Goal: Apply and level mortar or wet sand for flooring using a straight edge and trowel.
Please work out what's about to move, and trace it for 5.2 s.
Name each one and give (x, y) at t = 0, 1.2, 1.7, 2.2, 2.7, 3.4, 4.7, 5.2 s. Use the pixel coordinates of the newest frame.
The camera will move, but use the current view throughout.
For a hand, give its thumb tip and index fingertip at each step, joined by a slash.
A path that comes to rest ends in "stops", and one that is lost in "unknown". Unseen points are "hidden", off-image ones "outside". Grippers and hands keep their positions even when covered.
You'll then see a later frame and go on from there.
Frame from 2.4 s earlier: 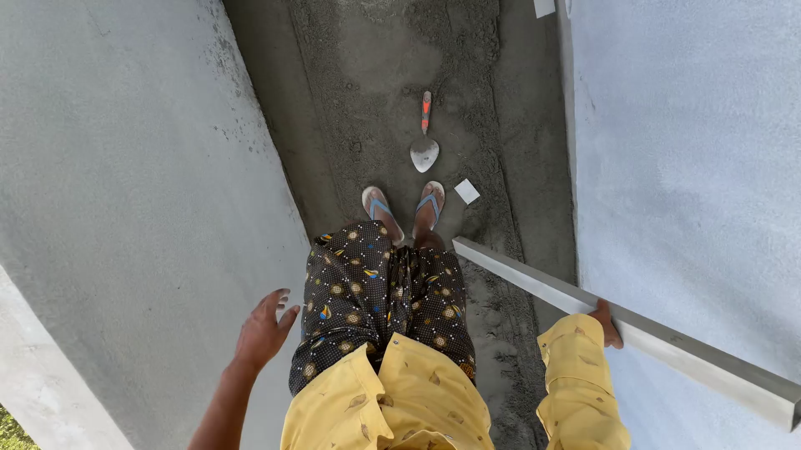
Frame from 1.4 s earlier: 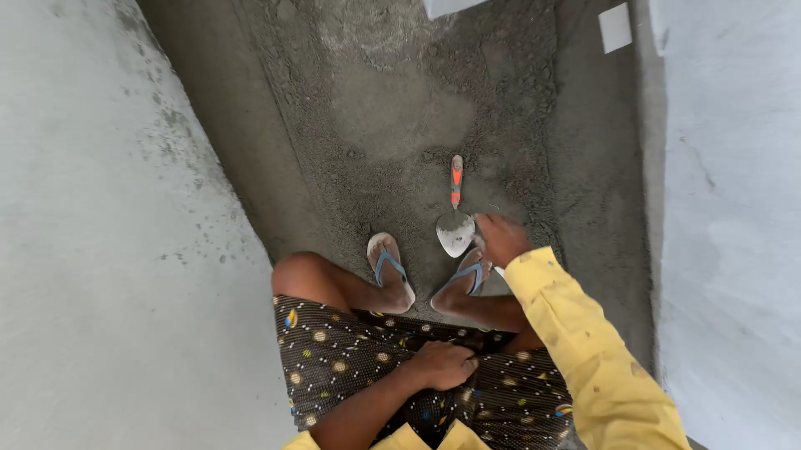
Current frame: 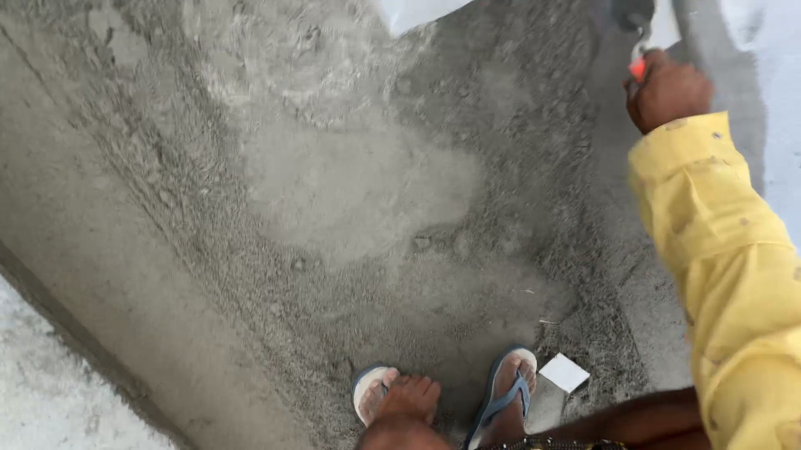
steel trowel with orange and grey handle: (638, 37) (580, 164) (508, 166) (424, 204) (421, 88) (388, 174) outside outside
left hand: (431, 406)/(430, 395) (419, 417)/(418, 413) (388, 356)/(387, 356) (327, 320)/(317, 303) (341, 310)/(325, 291) (333, 305)/(310, 284) (342, 290)/(329, 271) (332, 289)/(319, 270)
right hand: (628, 82)/(654, 72) (572, 193)/(591, 178) (514, 206)/(529, 183) (450, 260)/(444, 235) (415, 155)/(425, 129) (421, 206)/(422, 195) (60, 15)/outside outside

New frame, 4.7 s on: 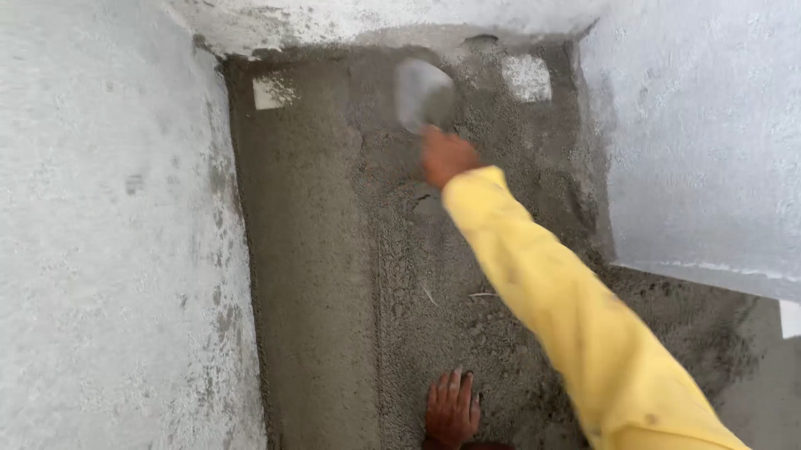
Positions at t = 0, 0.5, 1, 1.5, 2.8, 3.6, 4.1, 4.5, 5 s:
steel trowel with orange and grey handle: (427, 110) (540, 71) (581, 201) (561, 208) (587, 255) (695, 404) (620, 275) (590, 364) outside
thin dry straw strand: hidden hidden hidden hidden (439, 181) (445, 344) hidden hidden hidden
left hand: (478, 398)/(469, 374) (474, 393)/(467, 368) (478, 398)/(473, 375) (480, 399)/(475, 377) (478, 402)/(483, 380) (473, 423)/(472, 437) unknown
right hand: (431, 150)/(428, 135) (562, 120)/(569, 112) (587, 225)/(586, 216) (568, 237)/(562, 205) (593, 306)/(605, 291) outside (629, 335)/(646, 317) (650, 380)/(633, 365) outside

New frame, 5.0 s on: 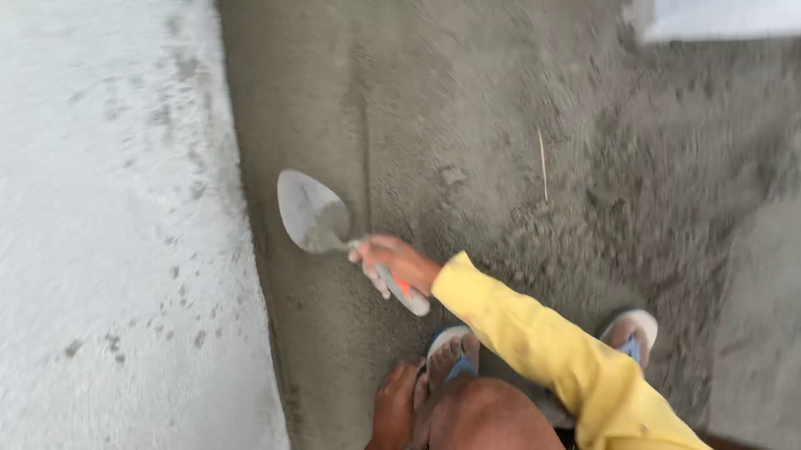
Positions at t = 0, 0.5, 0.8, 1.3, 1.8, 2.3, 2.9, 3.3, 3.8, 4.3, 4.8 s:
steel trowel with orange and grey handle: (338, 238) (440, 193) (592, 164) (655, 179) (748, 218) (581, 225) (735, 182) (734, 125) outside (702, 121) (629, 148)
left hand: (420, 375)/(419, 358) (447, 364)/(446, 348) (473, 309)/(473, 292) (519, 282)/(520, 264) (539, 259)/(544, 242) (560, 195)/(563, 177) (498, 262)/(500, 248) (484, 265)/(485, 249) (492, 257)/(487, 239) (491, 263)/(486, 244) (491, 265)/(484, 242)
right hand: (370, 245)/(362, 251) (461, 202)/(447, 202) (599, 195)/(580, 190) (655, 213)/(635, 203) (763, 238)/(750, 238) (607, 261)/(595, 244) (722, 184)/(719, 181) (744, 135)/(738, 135) outside (723, 126)/(699, 124) (651, 187)/(643, 180)

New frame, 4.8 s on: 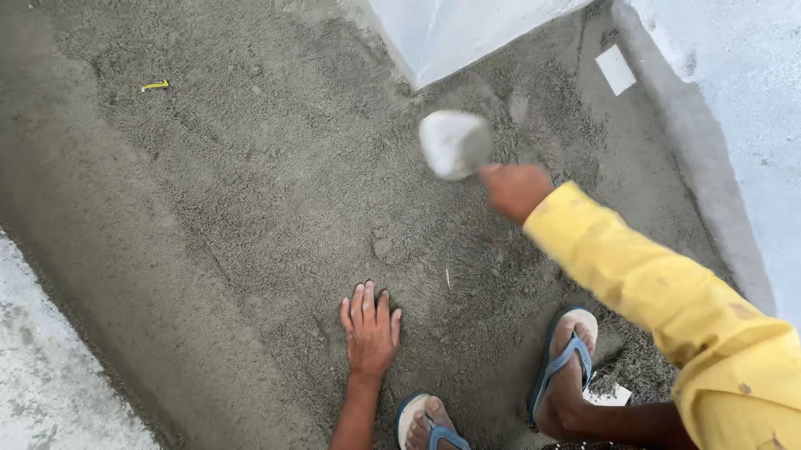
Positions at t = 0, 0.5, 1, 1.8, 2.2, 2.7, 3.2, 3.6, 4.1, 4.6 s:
steel trowel with orange and grey handle: (466, 153) (543, 140) (403, 211) (619, 145) (470, 248) (556, 168) (532, 173) (530, 224) (411, 135) (588, 223)
left hand: (399, 309)/(384, 291) (407, 316)/(392, 301) (341, 318)/(316, 310) (512, 264)/(485, 224) (438, 219)/(407, 202) (442, 190)/(422, 167) (379, 301)/(357, 284) (413, 298)/(377, 277) (394, 268)/(340, 253) (525, 285)/(498, 250)
right hand: (498, 181)/(490, 174) (554, 155)/(548, 157) (434, 226)/(427, 219) (625, 174)/(618, 169) (514, 272)/(492, 257) (562, 195)/(554, 187) (550, 190)/(537, 184) (534, 249)/(520, 239) (471, 174)/(464, 167) (627, 272)/(614, 241)

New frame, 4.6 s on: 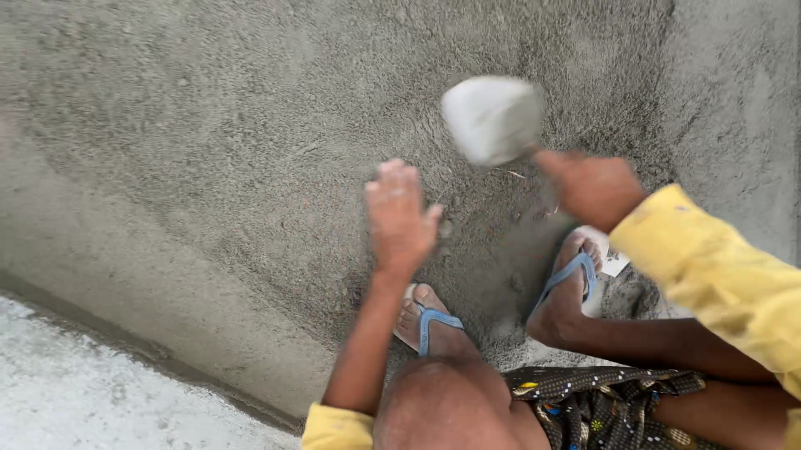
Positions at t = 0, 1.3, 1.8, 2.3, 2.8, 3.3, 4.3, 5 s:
steel trowel with orange and grey handle: (507, 131) (551, 221) stops
long aluminium straight edge: hidden outside (690, 251) (526, 200) (284, 126) (240, 43) outside outside
left hand: (439, 207)/(408, 169) (249, 258)/(251, 246) (363, 219)/(364, 199) (354, 250)/(348, 225) (269, 221)/(205, 164) (214, 174)/(149, 123) (252, 132)/(185, 84) (251, 110)/(175, 68)
right hand: (547, 187)/(535, 152) (726, 250)/outside unknown

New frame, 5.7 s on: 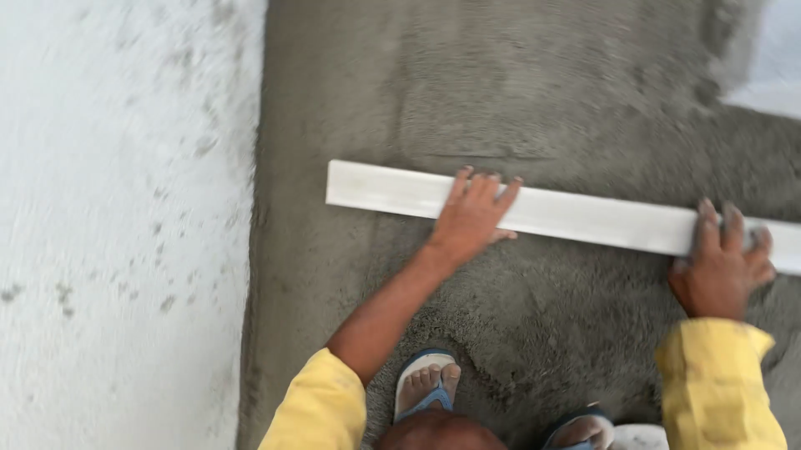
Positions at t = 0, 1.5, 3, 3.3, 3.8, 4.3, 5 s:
long aluminium straight edge: (588, 220) (560, 292) (556, 297) (548, 257) (542, 254) (543, 254) (571, 220)
left hand: (513, 241)/(515, 179) (481, 303)/(480, 247) (483, 308)/(479, 261) (483, 256)/(488, 229) (471, 258)/(481, 216) (484, 283)/(507, 258) (467, 247)/(463, 199)
right hand: (679, 262)/(704, 205) (624, 312)/(664, 268) (618, 328)/(660, 286) (620, 316)/(666, 281) (610, 309)/(665, 276) (621, 306)/(652, 257) (663, 331)/(689, 304)

